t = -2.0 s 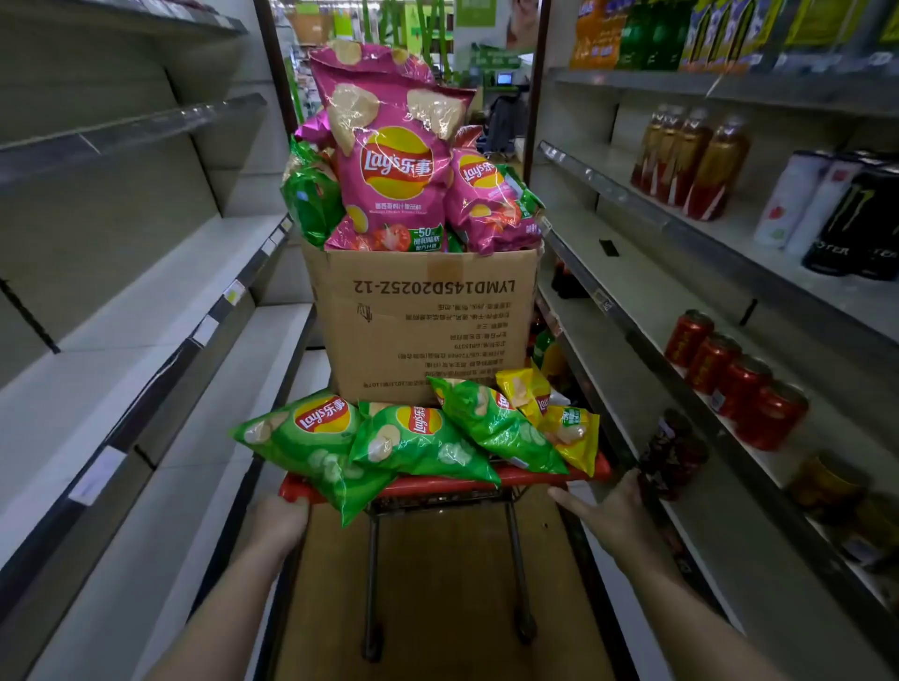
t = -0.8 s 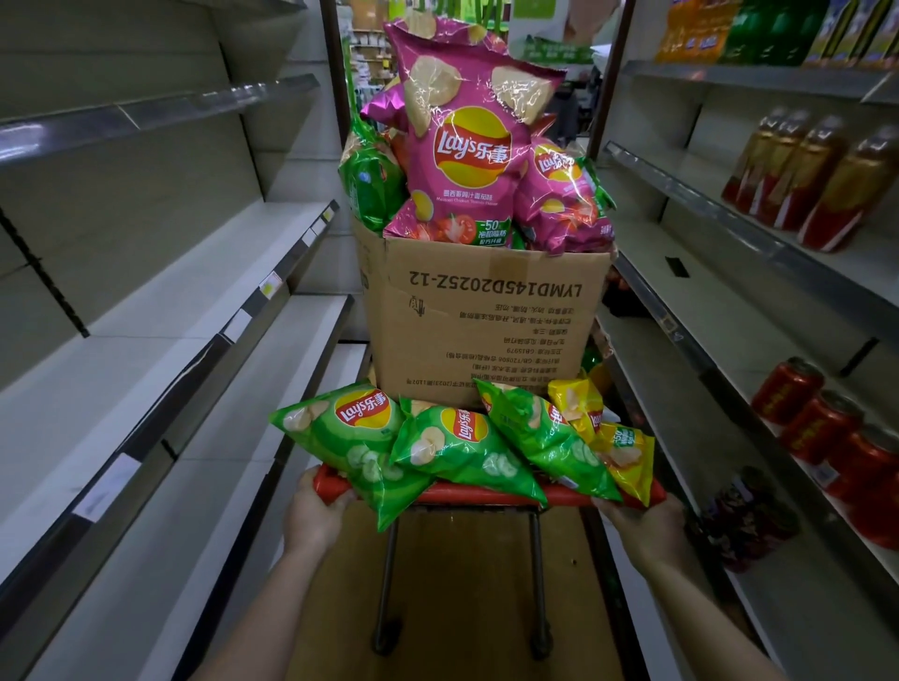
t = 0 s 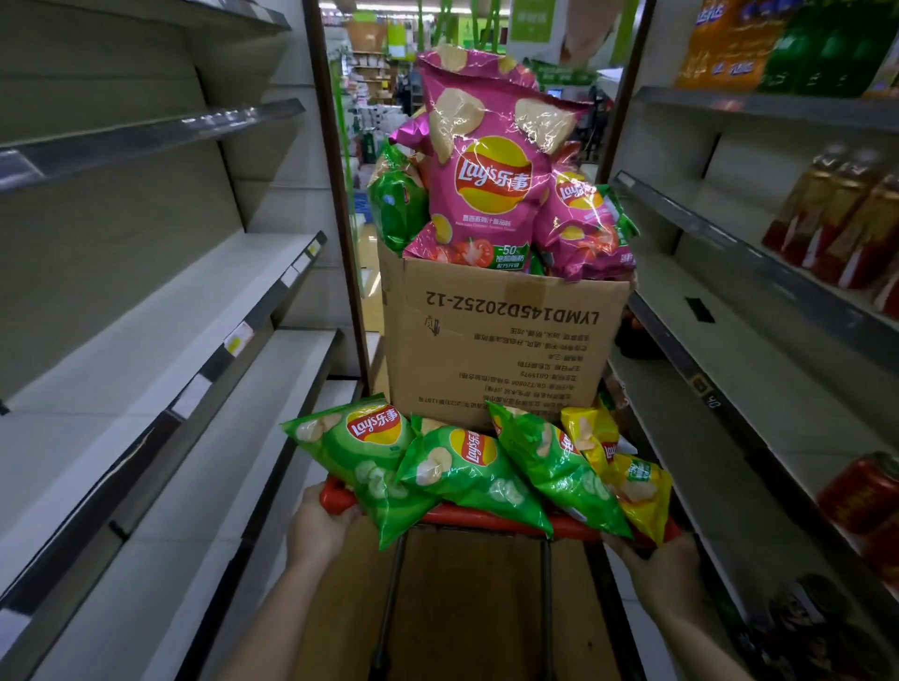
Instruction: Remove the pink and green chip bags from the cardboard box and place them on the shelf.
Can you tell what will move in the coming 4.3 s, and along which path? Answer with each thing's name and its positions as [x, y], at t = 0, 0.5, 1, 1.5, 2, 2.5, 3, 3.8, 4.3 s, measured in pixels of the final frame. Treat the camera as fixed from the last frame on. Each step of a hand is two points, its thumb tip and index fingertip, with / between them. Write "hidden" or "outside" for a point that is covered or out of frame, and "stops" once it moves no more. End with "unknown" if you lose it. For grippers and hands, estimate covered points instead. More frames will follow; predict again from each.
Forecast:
shopping cart with red handle: [478, 521] [508, 468] [551, 439] [557, 421] [559, 385] stops
pink Lay's tomato chip bag: [489, 171] [489, 171] [489, 171] [489, 171] [489, 171] [616, 80] [611, 42] [367, 273] [502, 262]
left hand: [362, 508]/[336, 490] [404, 463]/[384, 455] [442, 445]/[417, 435] [451, 426]/[438, 424] [493, 247]/[481, 256] [590, 145]/[538, 118] [578, 69]/[536, 44] [384, 240]/[332, 226] [502, 247]/[464, 233]
right hand: [593, 534]/[642, 536] [624, 499]/[649, 490] [649, 466]/[673, 458] [650, 447]/[675, 449] [697, 294]/[719, 270] [613, 131]/[638, 116] [632, 65]/[632, 55] [469, 352]/[478, 329] [646, 340]/[668, 333]

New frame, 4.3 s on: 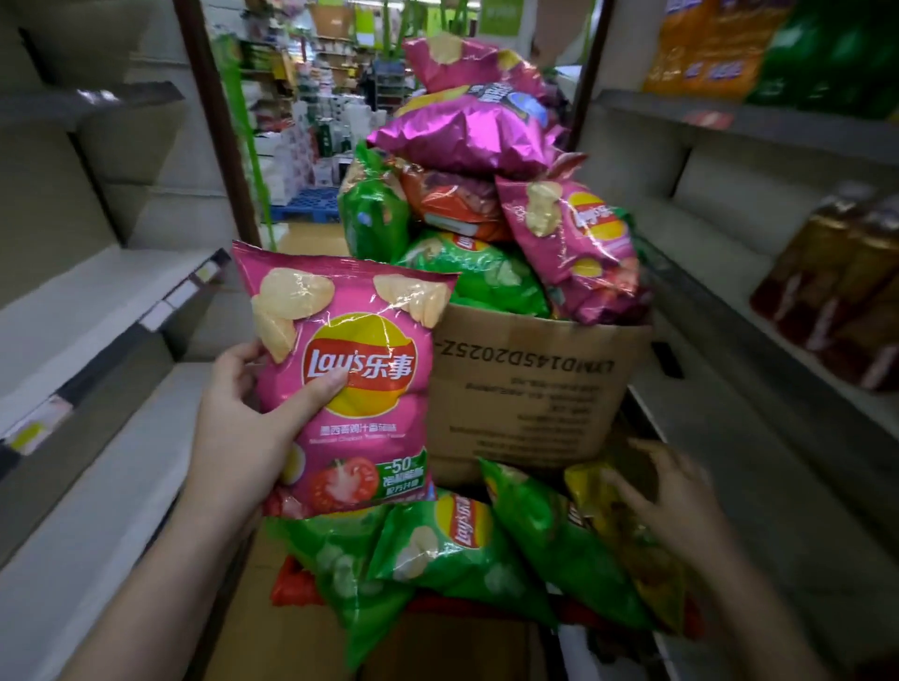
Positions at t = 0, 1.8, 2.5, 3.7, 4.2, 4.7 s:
pink Lay's tomato chip bag: [351, 386] [246, 309] [355, 318] outside outside outside
green Lay's cucumber chip bag: [562, 541] [706, 110] [507, 200] outside outside outside
yellow Lay's chip bag: [632, 534] [513, 183] hidden [275, 159] hidden hidden
left hand: [338, 370]/[284, 333] [209, 257]/[139, 229] [323, 261]/[267, 233] outside unknown
right hand: [597, 473]/[629, 446] [758, 194]/[694, 158] [493, 215]/[527, 198] outside outside unknown

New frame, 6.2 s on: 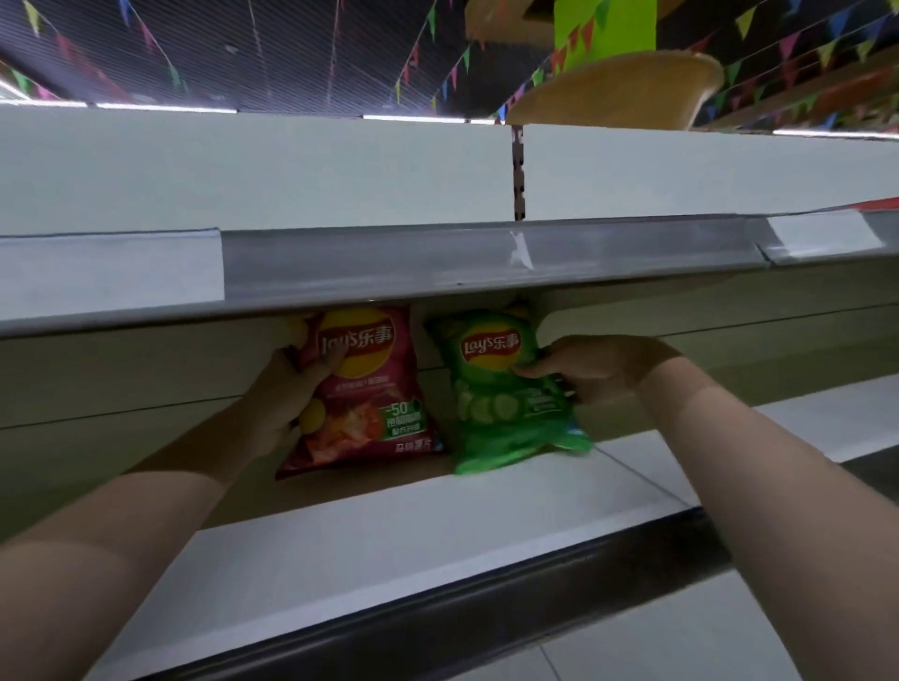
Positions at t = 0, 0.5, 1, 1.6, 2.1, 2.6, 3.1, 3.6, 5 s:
pink Lay's tomato chip bag: [360, 386] [433, 364] [507, 341] stops
green Lay's cucumber chip bag: [503, 389] [488, 402] [468, 421] outside outside outside outside hidden hidden

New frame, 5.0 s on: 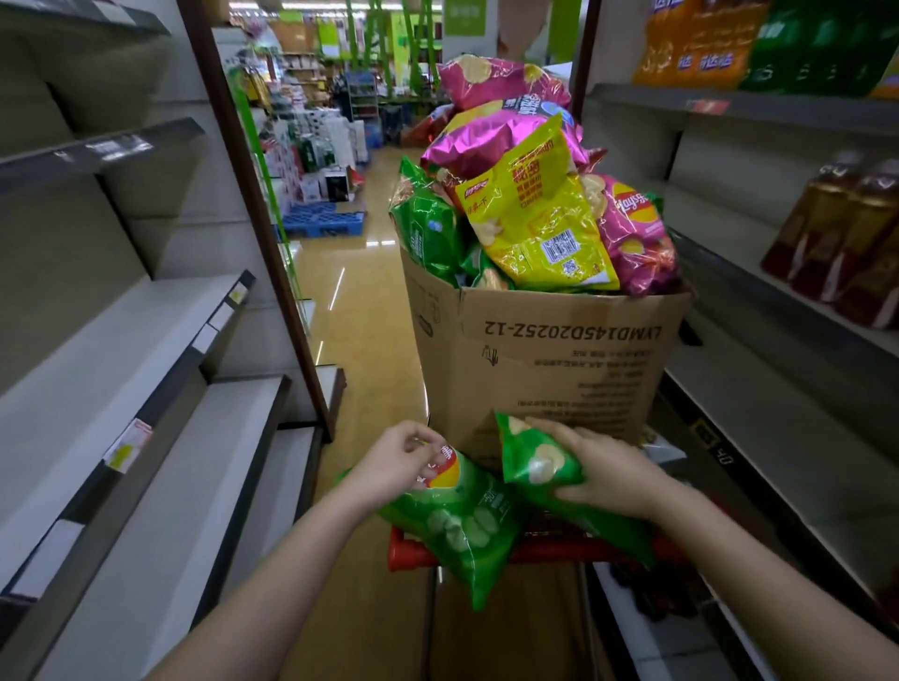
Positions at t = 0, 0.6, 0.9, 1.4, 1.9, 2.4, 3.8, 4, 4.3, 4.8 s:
green Lay's cucumber chip bag: [562, 477] [351, 434] [300, 463] [252, 484] [127, 532] hidden hidden hidden hidden hidden
green Lay's cucumber chip bag: [457, 513] [464, 516] [451, 511] [432, 475] [275, 420] outside hidden hidden hidden hidden
left hand: [434, 444]/[442, 443] [342, 397]/[342, 395] [276, 424]/[279, 416] [218, 459]/[241, 441] [83, 465]/[166, 465] unknown
right hand: [546, 493]/[524, 411] [417, 404]/[415, 371] [431, 501]/[467, 500] [419, 470]/[444, 441] [239, 406]/[273, 372] outside unknown

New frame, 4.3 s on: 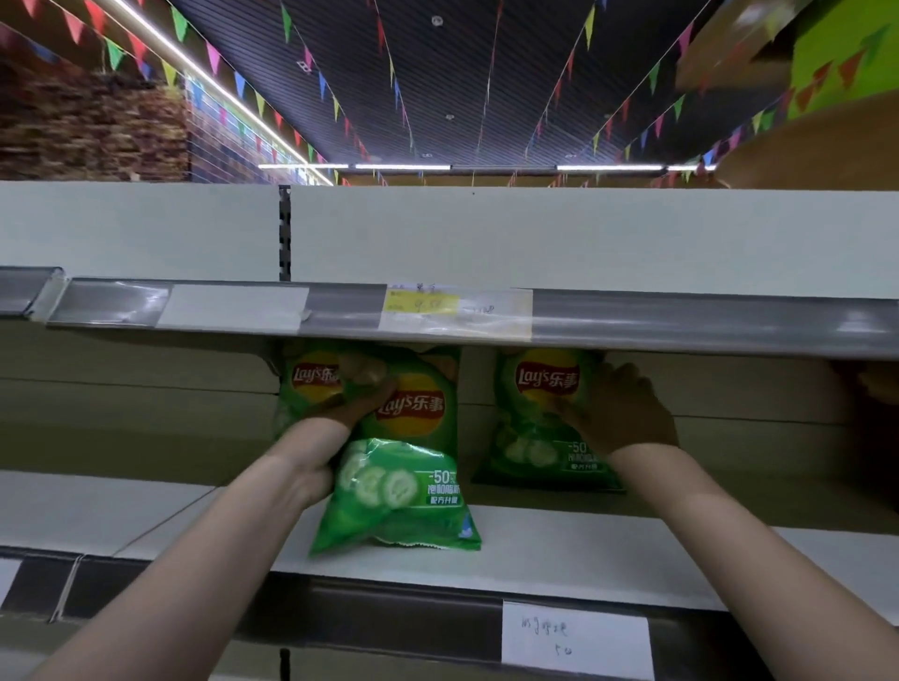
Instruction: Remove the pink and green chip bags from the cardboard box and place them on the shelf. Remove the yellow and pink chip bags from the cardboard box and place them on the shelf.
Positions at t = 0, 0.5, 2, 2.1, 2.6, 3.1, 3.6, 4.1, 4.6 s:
green Lay's cucumber chip bag: [400, 452] [441, 417] hidden hidden hidden hidden hidden hidden hidden
left hand: [413, 387]/[404, 384] [339, 415]/[339, 425] outside outside unknown
right hand: [538, 392]/[584, 373] [428, 438]/[472, 398] [898, 617]/[887, 602] outside unknown

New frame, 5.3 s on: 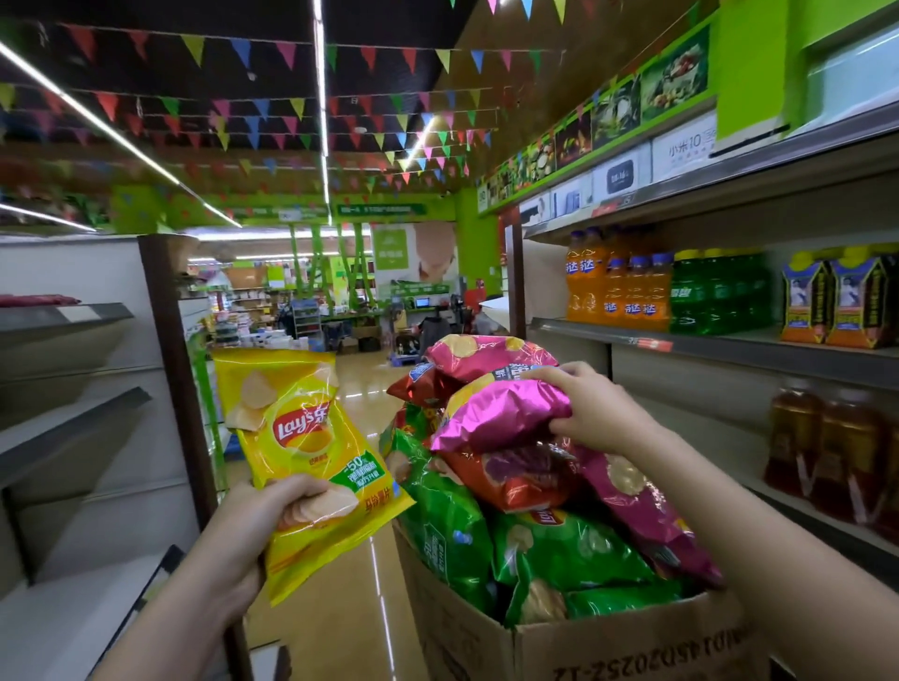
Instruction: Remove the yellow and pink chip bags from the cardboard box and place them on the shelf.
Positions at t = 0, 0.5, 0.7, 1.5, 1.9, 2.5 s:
yellow Lay's chip bag: [306, 463] [344, 497] [319, 533] hidden hidden hidden
shiny magenta chip bag: [503, 410] [527, 449] [497, 442] hidden hidden hidden
left hand: [325, 479]/[330, 479] [372, 492]/[356, 476] [354, 513]/[332, 505] unknown
right hand: [552, 422]/[524, 370] [592, 401]/[580, 376] [550, 374]/[543, 350] unknown

